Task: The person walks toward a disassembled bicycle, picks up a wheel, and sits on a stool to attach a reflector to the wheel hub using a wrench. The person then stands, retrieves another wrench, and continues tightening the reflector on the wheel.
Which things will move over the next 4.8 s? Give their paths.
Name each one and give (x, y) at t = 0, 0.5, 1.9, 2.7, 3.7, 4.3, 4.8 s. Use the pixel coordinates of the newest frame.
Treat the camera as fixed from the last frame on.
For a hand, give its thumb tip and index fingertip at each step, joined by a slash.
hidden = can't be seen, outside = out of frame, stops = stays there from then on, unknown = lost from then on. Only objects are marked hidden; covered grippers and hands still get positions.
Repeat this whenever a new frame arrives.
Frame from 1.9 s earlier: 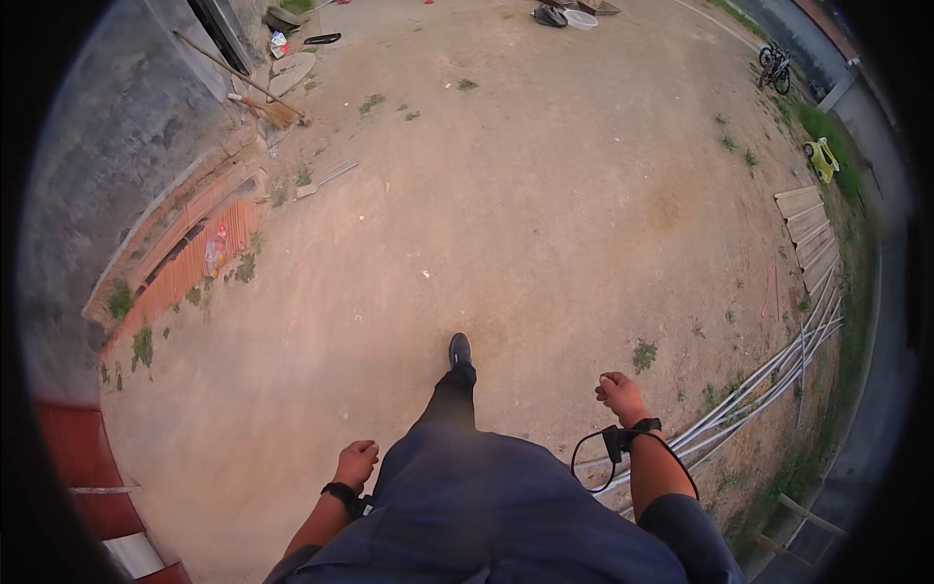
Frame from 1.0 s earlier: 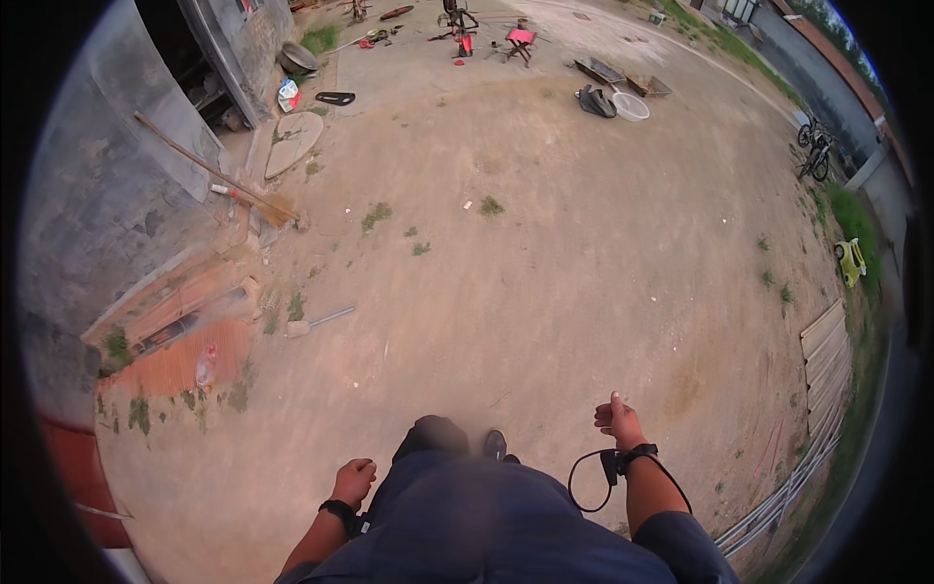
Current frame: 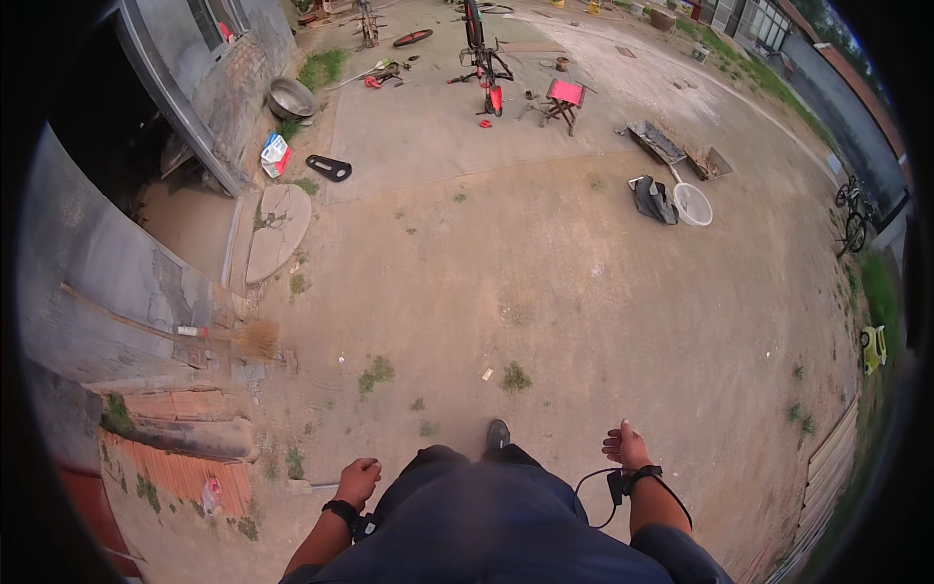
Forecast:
left hand: (377, 465)/(377, 464) (377, 306)/(378, 311) (403, 95)/(402, 101) (410, 82)/(409, 90) stops
right hand: (623, 420)/(607, 434) (593, 272)/(586, 291) (533, 89)/(532, 99) (526, 73)/(526, 84) stops

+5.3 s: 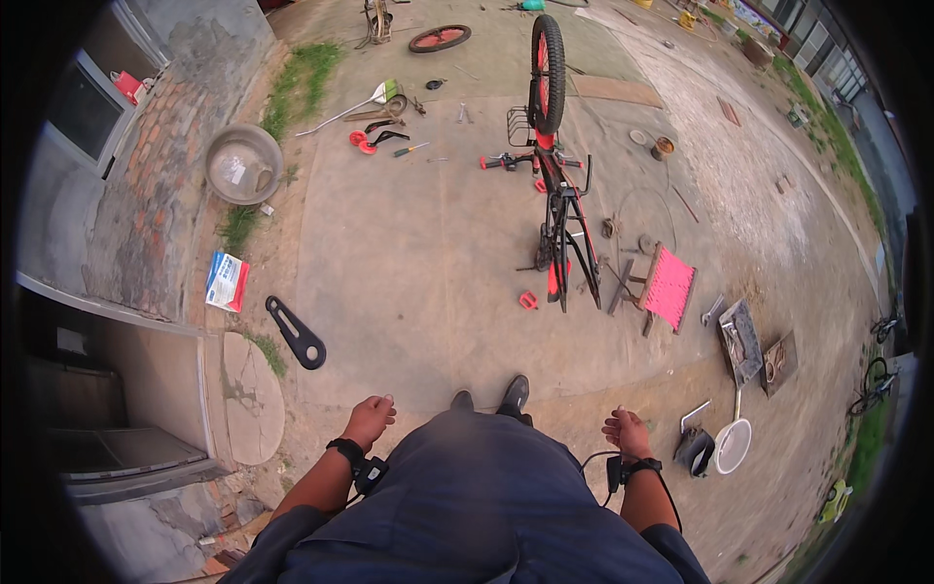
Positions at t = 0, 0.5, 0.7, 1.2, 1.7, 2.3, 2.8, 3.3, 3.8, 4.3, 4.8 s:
left hand: (389, 396)/(392, 406) (378, 389)/(389, 399) (376, 388)/(388, 399) (381, 393)/(388, 400) (379, 391)/(387, 400) (380, 393)/(388, 403) (378, 392)/(388, 402) (378, 393)/(387, 404) (378, 396)/(386, 406) (388, 390)/(395, 401) (452, 367)/(450, 380)

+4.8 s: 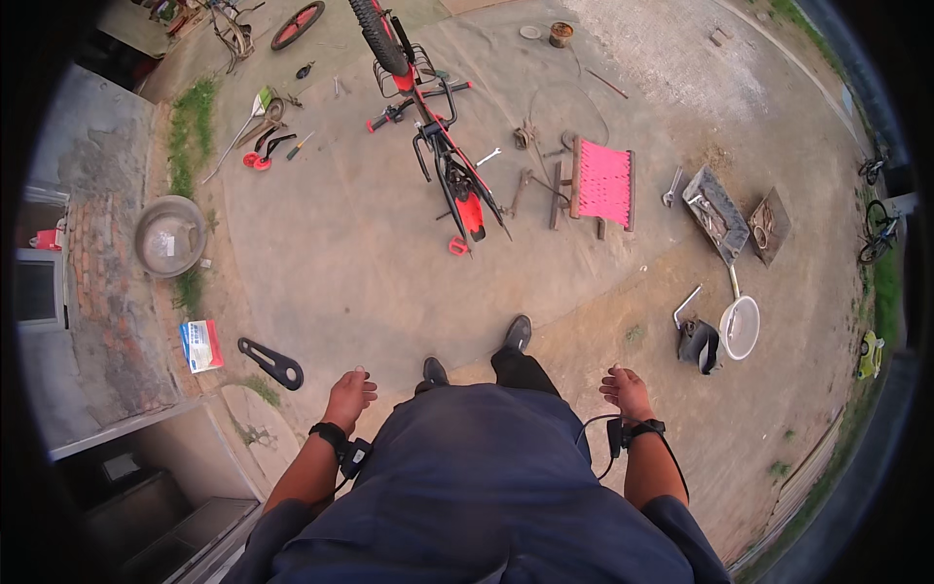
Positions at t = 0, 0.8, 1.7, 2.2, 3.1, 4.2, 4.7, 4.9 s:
left hand: (359, 368)/(369, 377) (450, 254)/(455, 273) (489, 247)/(496, 267) (514, 246)/(520, 264) (515, 250)/(523, 267) (513, 246)/(519, 261) (516, 239)/(521, 255) (518, 238)/(524, 255)
right hand: (616, 366)/(608, 372) (677, 300)/(668, 310) (677, 197)/(674, 210) (685, 193)/(682, 205) (682, 185)/(679, 198) (681, 180)/(678, 193) stops

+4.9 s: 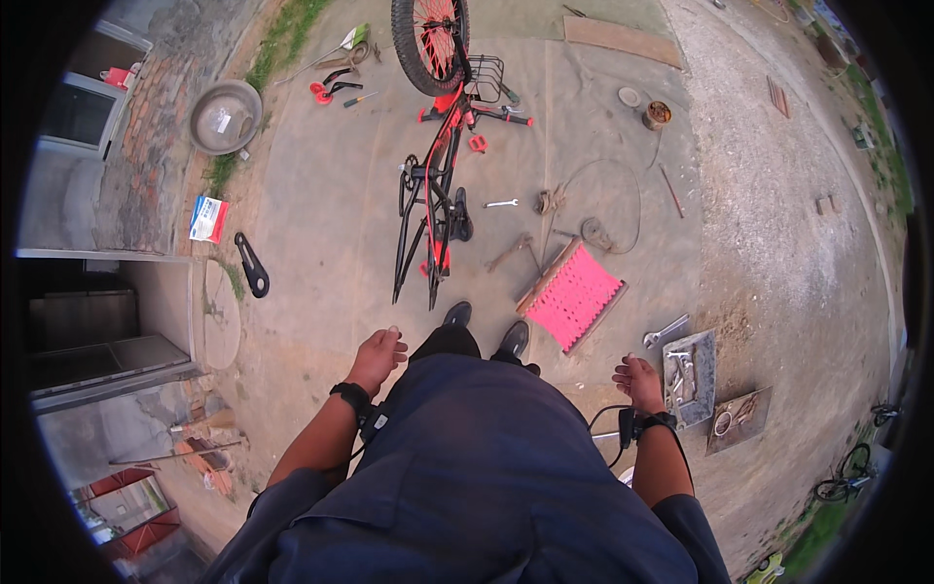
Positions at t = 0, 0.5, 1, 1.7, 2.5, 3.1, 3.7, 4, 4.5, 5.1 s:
left hand: (393, 328)/(402, 338) (394, 328)/(402, 339) (389, 336)/(398, 346) (353, 353)/(365, 360) (263, 358)/(278, 363) (223, 237)/(234, 246) (248, 96)/(254, 106) (280, 53)/(285, 63) (317, 5)/(320, 14) outside
right hand: (630, 354)/(622, 361) (631, 351)/(623, 358) (627, 353)/(619, 359) (598, 342)/(593, 349) (404, 256)/(415, 269) (355, 135)/(360, 148) (373, 62)/(376, 73) (394, 28)/(396, 40) outside outside

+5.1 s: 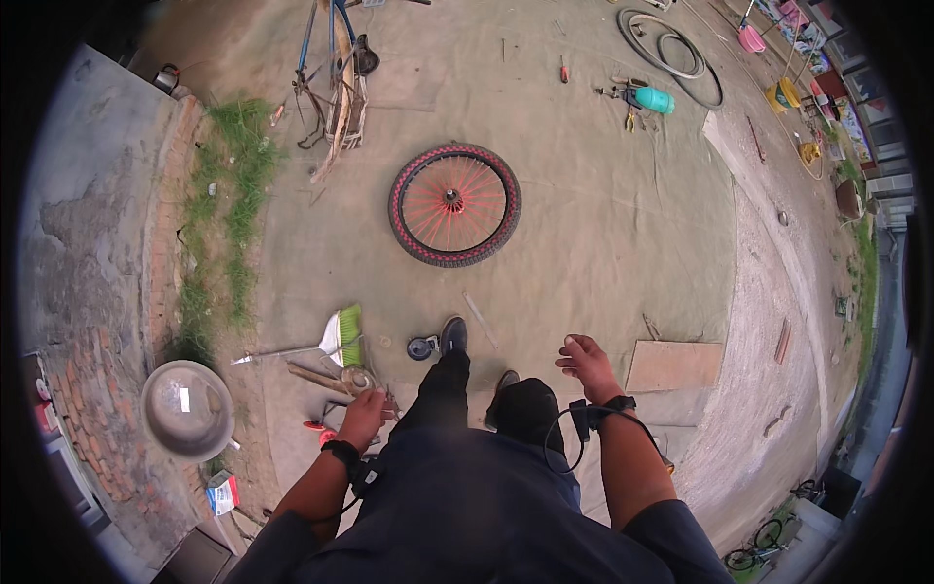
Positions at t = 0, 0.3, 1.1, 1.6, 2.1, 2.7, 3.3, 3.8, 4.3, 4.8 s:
red-spoked bicycle wheel with checkered tire: (454, 204) (454, 204) (458, 200) (475, 153) (618, 144) (672, 166) (593, 39) (553, 15) (497, 10) outside
left hand: (380, 389)/(388, 398) (383, 389)/(393, 399) (429, 398)/(438, 409) (423, 388)/(432, 398) (408, 314)/(415, 324) (418, 185)/(421, 201) (392, 130)/(396, 146) (495, 172)/(502, 184) (528, 182)/(531, 191) (473, 71)/(479, 81)
right hand: (568, 340)/(566, 339) (553, 274)/(557, 275) (510, 234)/(514, 237) (504, 171)/(512, 174) (643, 213)/(649, 203) (692, 227)/(699, 221) (635, 94)/(641, 90) (583, 27)/(580, 17) outside outside

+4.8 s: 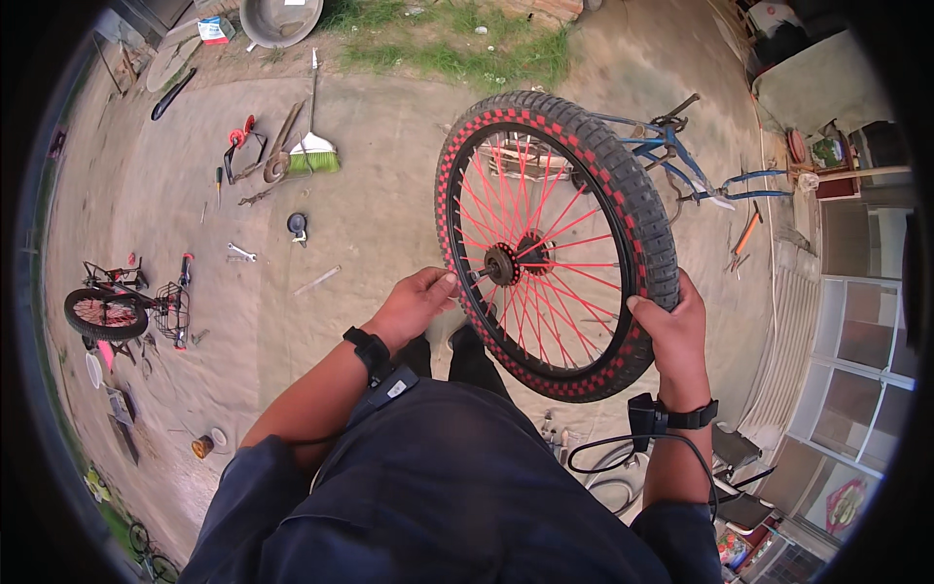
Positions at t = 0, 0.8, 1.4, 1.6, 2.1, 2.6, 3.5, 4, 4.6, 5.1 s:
red-spoked bicycle wheel with checkered tire: (552, 248) (568, 254) (652, 207) (652, 190) (638, 175) (621, 161) (592, 165) (567, 191) (473, 254) (522, 300)
left hand: (452, 274)/(458, 282) (465, 232)/(456, 222) (399, 89)/(428, 87) (370, 77)/(407, 92) (394, 128)/(387, 100) (392, 118)/(338, 64) (373, 101)/(319, 38) (375, 127)/(325, 66) (351, 248)/(330, 200) (340, 409)/(325, 395)
right hand: (635, 297)/(642, 282) (659, 312)/(668, 291) (850, 179)/(853, 123) (855, 139)/(854, 84) (853, 129)/(849, 67) (871, 187)/(843, 73) (871, 202)/(843, 78) (798, 226)/(810, 100) (566, 276)/(569, 236) (535, 306)/(554, 285)

